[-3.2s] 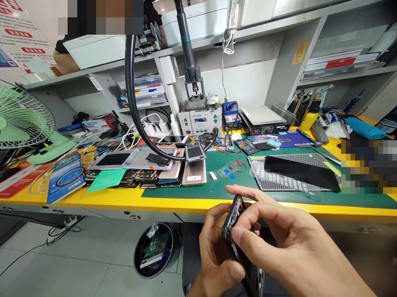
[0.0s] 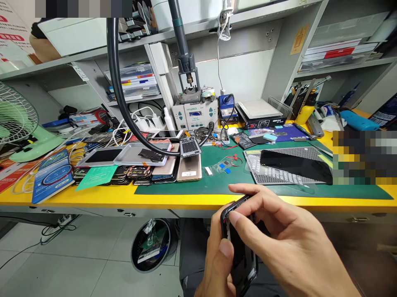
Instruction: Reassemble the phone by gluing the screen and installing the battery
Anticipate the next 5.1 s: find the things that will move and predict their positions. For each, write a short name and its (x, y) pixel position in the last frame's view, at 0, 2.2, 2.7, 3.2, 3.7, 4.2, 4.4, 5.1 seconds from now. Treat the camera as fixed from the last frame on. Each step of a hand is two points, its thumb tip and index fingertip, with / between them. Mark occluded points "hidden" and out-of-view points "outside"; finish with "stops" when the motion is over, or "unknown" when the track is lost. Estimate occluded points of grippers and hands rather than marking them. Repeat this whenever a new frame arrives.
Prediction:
black phone frame: hidden (238, 253) (240, 255) (243, 258) (246, 260) (247, 254) (253, 255) (253, 251)
right hand: (230, 209)/(235, 224) (227, 224)/(227, 234) (229, 226)/(230, 235) (225, 217)/(231, 231) (232, 206)/(237, 220) (236, 206)/(240, 218) (240, 202)/(244, 212) (244, 214)/(252, 224)

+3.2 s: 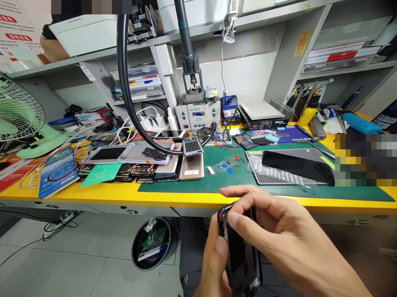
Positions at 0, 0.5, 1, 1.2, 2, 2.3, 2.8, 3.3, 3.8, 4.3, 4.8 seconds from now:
black phone frame: (244, 253) (247, 256) (248, 250) (254, 250) (255, 246) (254, 245) (252, 244) (253, 243) (251, 244) (242, 243) (246, 243)
right hand: (228, 213)/(233, 227) (235, 203)/(239, 217) (238, 203)/(242, 214) (243, 200)/(246, 210) (246, 211)/(254, 221) (244, 211)/(250, 219) (243, 211)/(247, 221) (242, 212)/(253, 223) (254, 210)/(248, 207) (248, 232)/(235, 225) (265, 231)/(243, 233)

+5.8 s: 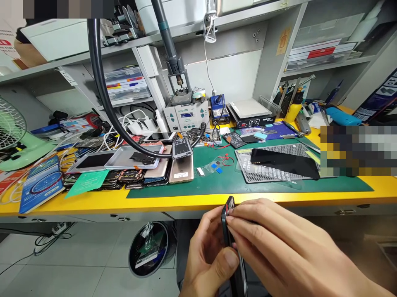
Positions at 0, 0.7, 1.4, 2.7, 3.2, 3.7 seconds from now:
black phone frame: (234, 251) (236, 251) (235, 252) hidden hidden (217, 247)
right hand: (243, 236)/(227, 232) (239, 219)/(231, 230) (241, 217)/(238, 234) (260, 221)/(247, 219) (256, 212)/(249, 212) (258, 217)/(246, 216)

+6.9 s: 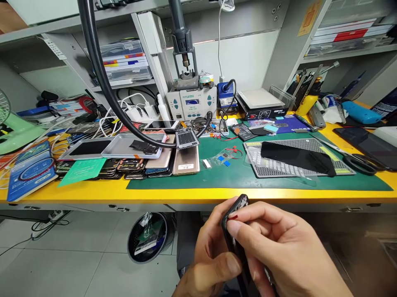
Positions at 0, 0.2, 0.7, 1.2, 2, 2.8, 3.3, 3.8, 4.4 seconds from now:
black phone frame: hidden (240, 252) (242, 254) (244, 255) (249, 258) (248, 262) (248, 265) (249, 260) (249, 264)
thin red adhesive strip: (233, 217) (233, 218) (234, 222) (232, 219) (234, 226) (235, 234) (236, 234) (239, 239) (237, 240)
right hand: (221, 212)/(224, 227) (221, 213)/(225, 232) (219, 229)/(225, 230) (228, 224)/(228, 225) (245, 231)/(246, 243) (235, 249)/(248, 250) (239, 238)/(249, 249) (239, 247)/(253, 249) (241, 261)/(251, 252)

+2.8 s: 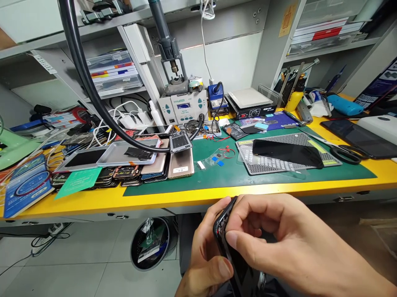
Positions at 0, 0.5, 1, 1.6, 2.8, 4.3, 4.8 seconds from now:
thin red adhesive strip: (223, 230) (224, 230) (226, 234) (225, 236) (224, 239) (222, 241) (221, 240)
right hand: (223, 244)/(235, 245) (227, 233)/(236, 243) (227, 242)/(238, 242) (230, 255)/(238, 246) (227, 238)/(231, 247) (226, 243)/(230, 253) (219, 234)/(228, 248)

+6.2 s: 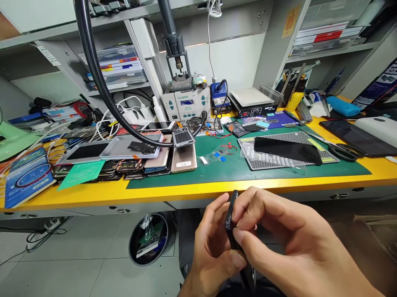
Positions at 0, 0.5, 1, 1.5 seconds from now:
black phone frame: (237, 244) (240, 250) (250, 242) (251, 231)
left hand: (243, 260)/(228, 197) (238, 257)/(231, 199) (237, 224)/(242, 195) (235, 210)/(238, 195)
right hand: (236, 234)/(250, 242) (227, 222)/(231, 232) (250, 204)/(253, 218) (266, 204)/(242, 185)

